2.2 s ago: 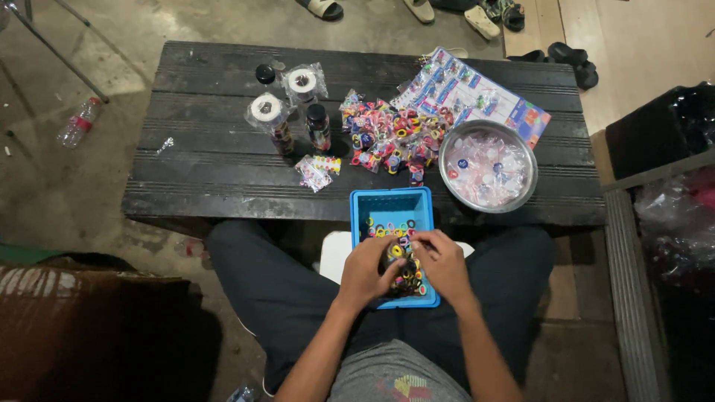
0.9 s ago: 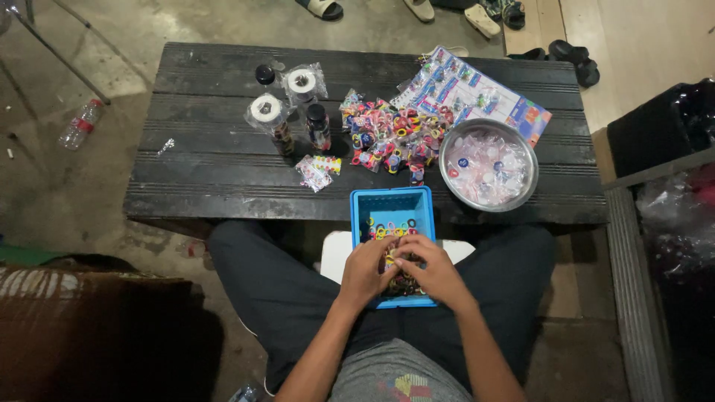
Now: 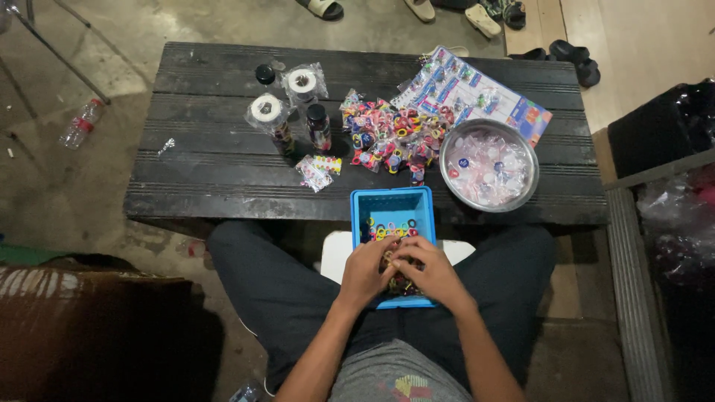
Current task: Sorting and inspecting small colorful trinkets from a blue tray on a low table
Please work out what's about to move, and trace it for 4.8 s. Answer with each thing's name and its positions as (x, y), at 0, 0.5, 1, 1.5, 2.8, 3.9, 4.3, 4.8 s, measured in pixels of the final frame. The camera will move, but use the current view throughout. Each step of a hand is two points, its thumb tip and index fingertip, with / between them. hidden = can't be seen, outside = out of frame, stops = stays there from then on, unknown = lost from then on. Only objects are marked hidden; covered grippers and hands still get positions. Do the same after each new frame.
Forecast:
right hand: (393, 262)/(393, 257) (403, 254)/(400, 247) (403, 255)/(400, 245) (401, 257)/(397, 246) (401, 256)/(400, 251) (399, 258)/(396, 252) (401, 256)/(399, 251) (404, 251)/(403, 246)

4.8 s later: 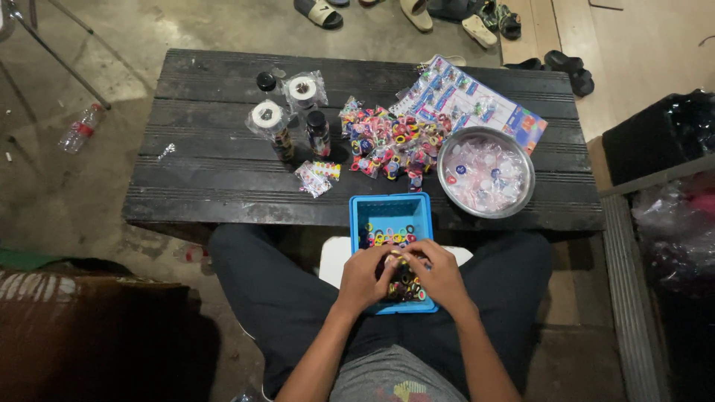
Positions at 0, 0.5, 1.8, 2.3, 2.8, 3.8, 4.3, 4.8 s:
small clear bag of colorful hair ties: (398, 258) (400, 258) (403, 261) (406, 260) (417, 173) hidden hidden hidden
left hand: (399, 260)/(399, 248) (403, 265)/(399, 248) (405, 274)/(402, 250) (405, 263)/(398, 256) (403, 265)/(399, 261) stops
right hand: (403, 256)/(402, 251) (407, 254)/(407, 250) (418, 252)/(415, 251) (414, 252)/(411, 251) (430, 173)/(432, 170) (446, 172)/(445, 165) (483, 191)/(478, 186) (463, 178)/(459, 181)

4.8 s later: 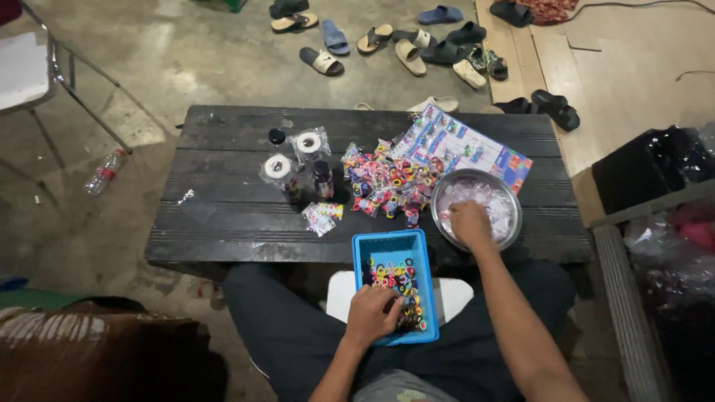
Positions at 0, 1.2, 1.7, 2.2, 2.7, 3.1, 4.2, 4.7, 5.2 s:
small clear plastic bag with round label: hidden (402, 283) (403, 289) (402, 294) (401, 288) (405, 291) (404, 301) (405, 301) (405, 306)
left hand: (403, 300)/(397, 300) (401, 286)/(400, 283) (401, 290)/(400, 286) (406, 299)/(405, 293) (407, 302)/(399, 277) (407, 302)/(408, 280) (411, 309)/(411, 284) (409, 308)/(407, 283) (410, 311)/(411, 294)
right hand: (455, 213)/(452, 216) (402, 293)/(404, 281) (411, 297)/(411, 277) (414, 301)/(403, 296) (416, 302)/(408, 287) (416, 305)/(408, 294) (418, 311)/(402, 295) (417, 314)/(400, 298) (413, 319)/(399, 316)

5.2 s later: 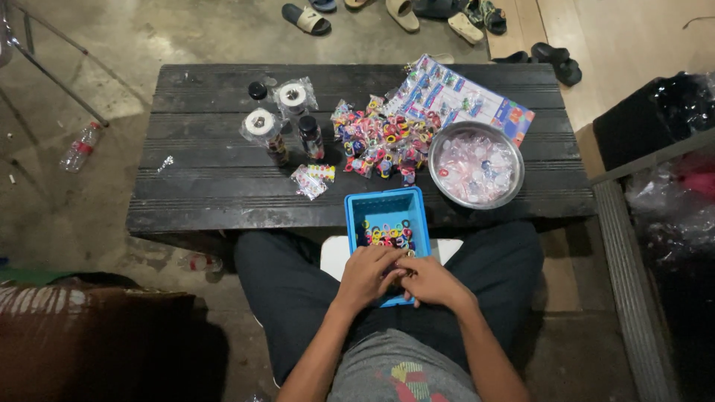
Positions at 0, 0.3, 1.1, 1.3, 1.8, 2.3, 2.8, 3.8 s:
small clear plastic bag with round label: (398, 267) hidden hidden hidden (389, 260) (382, 254) (384, 254) (388, 258)
left hand: (403, 271)/(404, 253) (404, 273)/(406, 250) (400, 270)/(403, 254) (398, 266)/(399, 249) (400, 264)/(395, 245) (393, 258)/(387, 239) (396, 258)/(388, 240) (400, 264)/(393, 244)
right hand: (406, 280)/(392, 277) (408, 282)/(392, 275) (396, 286)/(388, 281) (396, 279)/(384, 263) (401, 240)/(394, 231) (377, 274)/(377, 267) (402, 252)/(399, 242) (406, 252)/(405, 239)

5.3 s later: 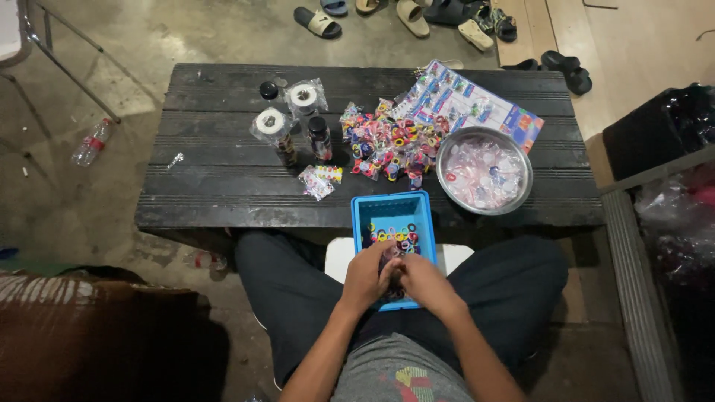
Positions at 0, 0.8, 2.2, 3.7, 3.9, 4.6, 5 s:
left hand: (400, 259)/(395, 242) (408, 266)/(399, 244) (407, 268)/(398, 245) stops
right hand: (402, 277)/(398, 269) (406, 274)/(399, 264) (405, 258)/(401, 249) (404, 275)/(394, 261) (395, 277)/(394, 264) (394, 272)/(393, 263) (399, 277)/(393, 263)

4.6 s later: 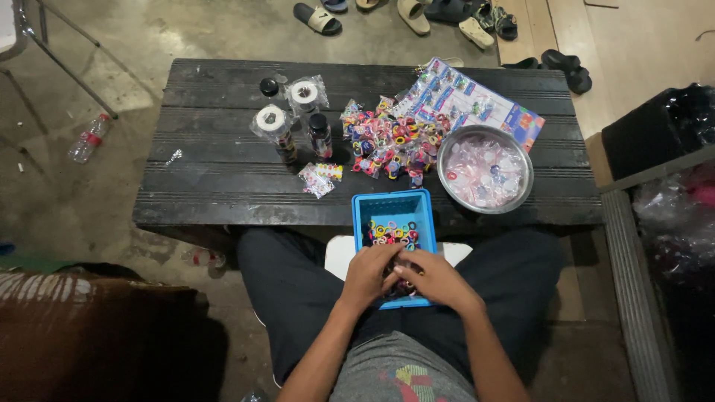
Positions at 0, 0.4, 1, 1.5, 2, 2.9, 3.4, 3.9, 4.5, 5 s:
small clear plastic bag with round label: (397, 265) (397, 264) (398, 265) (402, 257) (390, 251) (392, 252) (394, 252) (396, 249) (395, 256) (396, 255)
right hand: (395, 270)/(394, 261) (400, 275)/(394, 261) (401, 274)/(395, 259) (416, 263)/(404, 244) (408, 259)/(391, 230) (402, 260)/(404, 255) (405, 248)/(398, 237) (411, 239)/(405, 226) (424, 249)/(409, 232) (413, 249)/(404, 235)

